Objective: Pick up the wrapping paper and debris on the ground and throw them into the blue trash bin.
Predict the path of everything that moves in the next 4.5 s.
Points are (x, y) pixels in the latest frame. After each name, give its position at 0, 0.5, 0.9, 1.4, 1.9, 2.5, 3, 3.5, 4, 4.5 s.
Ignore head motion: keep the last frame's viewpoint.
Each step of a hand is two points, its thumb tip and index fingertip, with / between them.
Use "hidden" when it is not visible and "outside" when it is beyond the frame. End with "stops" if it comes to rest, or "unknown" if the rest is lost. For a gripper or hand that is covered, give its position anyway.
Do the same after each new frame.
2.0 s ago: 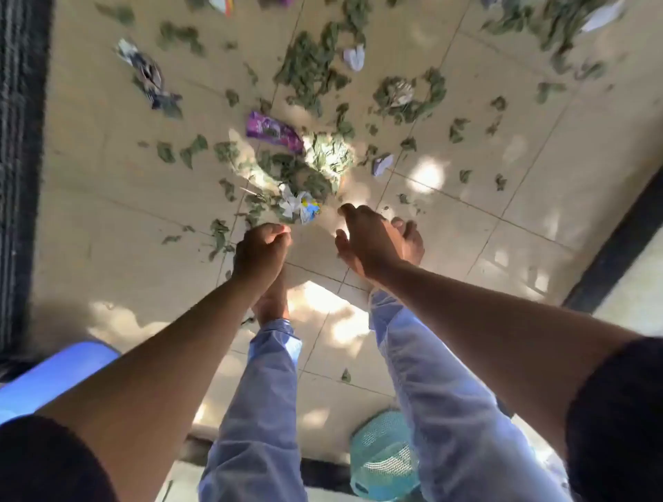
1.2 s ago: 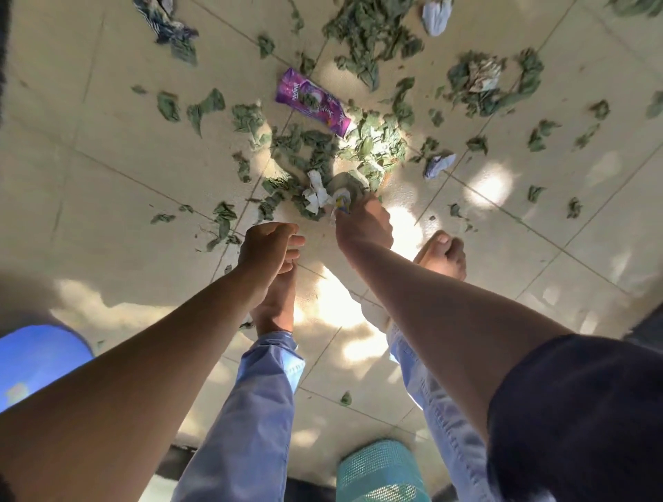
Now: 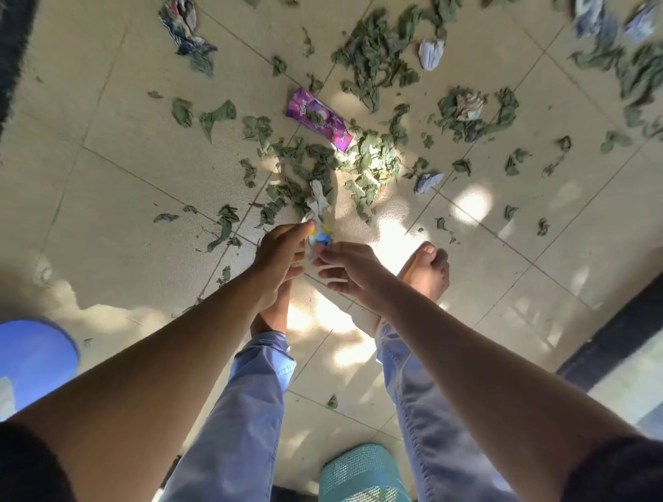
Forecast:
white, blue and yellow wrapper: (319, 238) (252, 234) (242, 256) (265, 247) (293, 258) (330, 246) (345, 237) (355, 217) (354, 223) hidden
twisted white paper scrap: (317, 199) (317, 199) (318, 199) (280, 230) (300, 245) (339, 218) (344, 222) hidden hidden hidden
pale lavender paper scrap: (428, 182) (428, 182) (428, 182) (428, 182) (428, 182) (427, 185) (365, 197) (361, 189) (360, 198) (338, 204)
crumpled beige printed paper: (469, 105) (469, 105) (469, 105) (469, 105) (469, 105) (469, 105) (469, 105) (469, 105) (465, 115) (344, 175)
left hand: (314, 221)/(314, 233) (266, 228)/(271, 226) (257, 245)/(262, 246) (263, 202)/(292, 219) (312, 220)/(322, 227) (341, 195)/(341, 232) (350, 189)/(365, 197) (367, 165)/(377, 174) (365, 175)/(374, 184) (339, 144)/(360, 158)
right hand: (318, 252)/(317, 258) (332, 223)/(324, 212) (317, 213)/(317, 198) (290, 266)/(286, 252) (365, 239)/(370, 245) (428, 185)/(438, 176) (376, 201)/(385, 195) (411, 161)/(410, 151) (472, 115)/(473, 108) (353, 174)/(351, 170)

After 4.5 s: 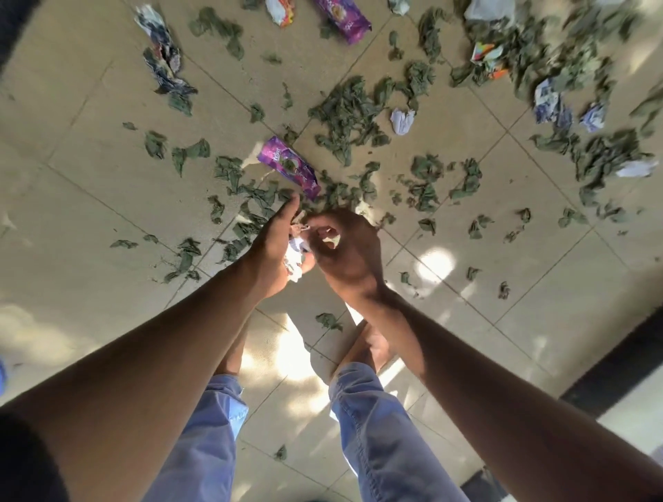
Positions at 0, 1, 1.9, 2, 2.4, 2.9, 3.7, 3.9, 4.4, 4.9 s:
purple snack wrapper: (289, 167) (323, 161) (349, 118) (348, 118) (287, 76) (325, 125) (323, 91) (296, 84) (290, 108) (271, 54)
crumpled white paper ball: (402, 121) (402, 121) (402, 121) (402, 121) (402, 121) (402, 121) (335, 80) (305, 60) hidden hidden
purple wrapper with yellow logo: (345, 18) (345, 18) (345, 18) (345, 18) (345, 18) (345, 18) (345, 18) (345, 18) (338, 6) (305, 58)
left hand: (300, 198)/(320, 213) (277, 200)/(289, 217) (332, 63)/(380, 121) (301, 20)/(368, 117) (306, 5)/(302, 51) (326, 58)/(335, 120) (329, 18)/(348, 58) (307, 24)/(308, 47) (291, 48)/(294, 72) outside/(300, 29)
right hand: (309, 229)/(307, 225) (352, 186)/(353, 187) (394, 208)/(381, 154) (391, 209)/(375, 156) (414, 107)/(370, 45) (420, 106)/(419, 89) (340, 94)/(340, 75) (329, 49)/(314, 31) (361, 20)/(356, 7) (320, 44)/(302, 39)

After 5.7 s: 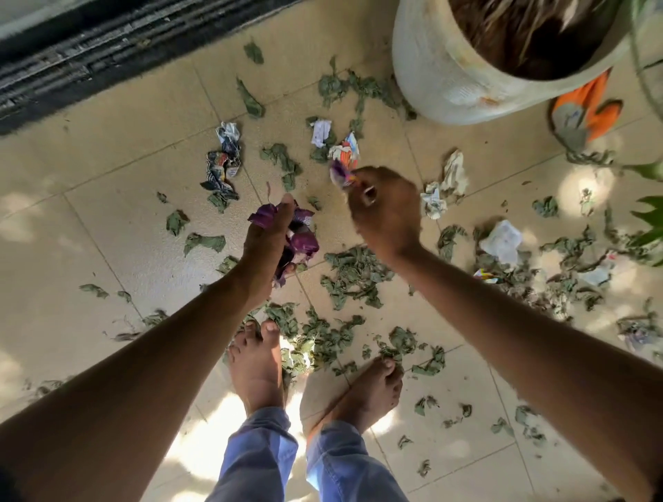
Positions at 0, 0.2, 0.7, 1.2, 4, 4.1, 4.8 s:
purple wrapper with yellow logo: (301, 239) (289, 242) (274, 248) (257, 244) (144, 278) (137, 283) (160, 286)
purple wrapper with blue stripe: (342, 174) (289, 212) (251, 208) (232, 203) (96, 246) (88, 254) (109, 256)
orange and white wrapper: (345, 151) (345, 151) (343, 159) (299, 193) hidden hidden hidden
black and white printed wrapper: (223, 161) (223, 161) (223, 161) (223, 161) (223, 161) (223, 161) (169, 248)
left hand: (289, 192)/(300, 220) (238, 302)/(245, 312) (256, 255)/(254, 253) (266, 192)/(257, 212) (151, 239)/(148, 233) (146, 247)/(136, 240) (153, 243)/(166, 243)
right hand: (357, 182)/(346, 174) (291, 247)/(284, 238) (334, 178)/(361, 155) (289, 212)/(290, 203) (172, 234)/(168, 230) (207, 187)/(187, 169) (187, 241)/(177, 224)

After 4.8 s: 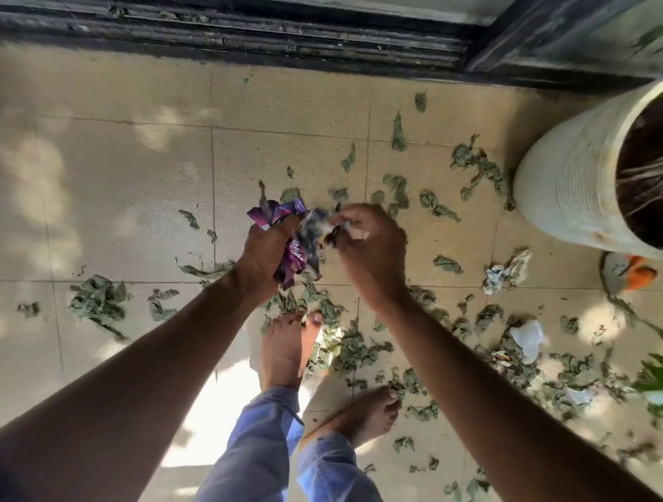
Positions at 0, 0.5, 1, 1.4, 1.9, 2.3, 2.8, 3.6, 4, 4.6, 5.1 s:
purple wrapper with yellow logo: (293, 254) (209, 255) outside outside outside outside hidden hidden hidden hidden hidden
purple wrapper with blue stripe: (273, 212) (141, 219) outside outside hidden hidden hidden hidden hidden hidden hidden
black and white printed wrapper: (318, 228) (212, 187) outside outside outside outside hidden hidden hidden hidden hidden
navy and white printed wrapper: (503, 412) (503, 412) (503, 412) (503, 412) (503, 412) (503, 412) (503, 412) (503, 412) (503, 412) outside (490, 424)
left hand: (310, 218)/(308, 220) (194, 183)/(236, 181) unknown
right hand: (339, 231)/(339, 214) (217, 198)/(217, 168) unknown

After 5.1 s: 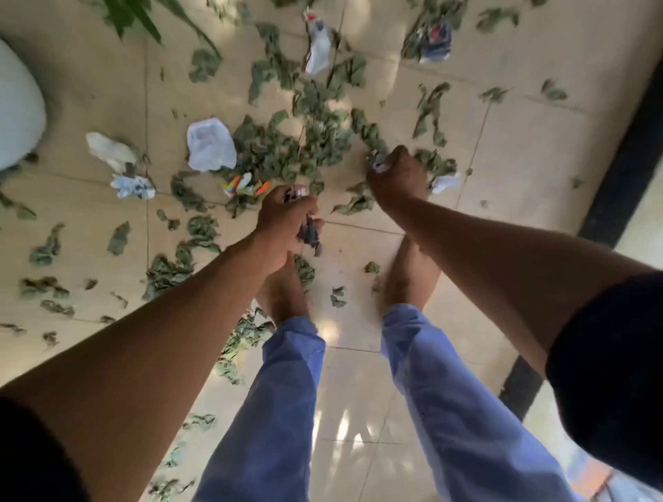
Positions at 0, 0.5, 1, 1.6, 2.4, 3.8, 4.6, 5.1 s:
navy and white printed wrapper: (307, 223) (339, 232) (366, 226) (379, 243) (232, 268) (202, 306) (180, 295) (196, 310)
folded white paper scrap: (445, 183) (445, 183) (446, 180) (406, 219) hidden hidden hidden hidden
squarish white wrapper: (210, 144) (210, 144) (210, 144) (210, 144) (207, 140) (185, 285) (155, 277) (182, 292)
crumpled cream paper: (110, 151) (110, 151) (110, 151) (110, 151) (110, 151) (125, 116) (135, 260) hidden
crumpled pale blue printed paper: (133, 186) (133, 186) (133, 186) (133, 186) (133, 186) (133, 186) (133, 186) (127, 204)
left hand: (313, 200)/(307, 197) (348, 194)/(350, 188) (390, 198)/(395, 193) (389, 189)/(399, 201) (199, 239)/(212, 244) (117, 289)/(151, 273) (83, 270)/(134, 258) (148, 283)/(167, 275)
right hand: (374, 163)/(388, 164) (376, 201)/(382, 211) (458, 190)/(453, 167) (423, 220)/(428, 212) (216, 154)/(206, 138) (130, 133)/(111, 113) (113, 247)/(96, 249) (119, 200)/(116, 199)

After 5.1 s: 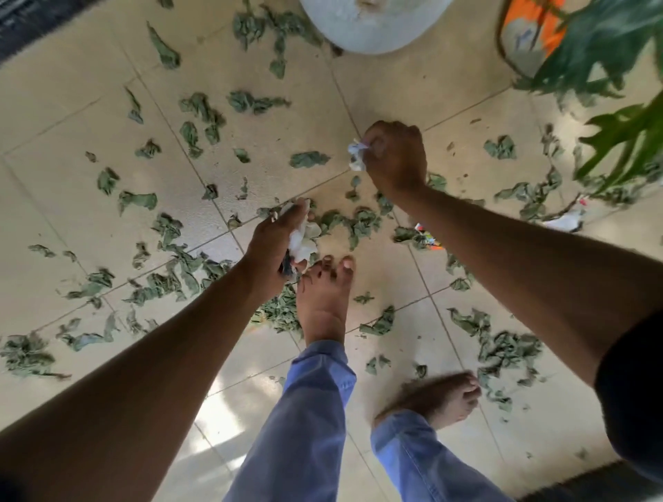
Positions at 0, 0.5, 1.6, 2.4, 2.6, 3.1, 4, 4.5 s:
navy and white printed wrapper: (287, 263) (347, 304) (397, 343) outside outside outside (617, 334) (614, 328)
squarish white wrapper: (301, 243) (373, 286) (418, 318) outside outside outside (661, 323) (659, 318)
crumpled pale blue printed paper: (357, 155) (370, 271) hidden hidden hidden hidden hidden hidden
multicoloured orange wrapper: (428, 238) (428, 238) (445, 287) hidden hidden hidden hidden hidden
dark blue and red crumpled wrapper: (621, 290) (621, 290) (621, 290) (621, 290) (621, 290) (621, 290) (621, 290) (660, 306)
left hand: (309, 219)/(312, 223) (387, 236)/(382, 256) (423, 249)/(442, 272) outside outside (336, 415)/(332, 426) (660, 303)/(624, 298) (643, 296)/(637, 303)
right hand: (367, 152)/(364, 148) (408, 267)/(393, 251) (473, 279)/(476, 252) unknown

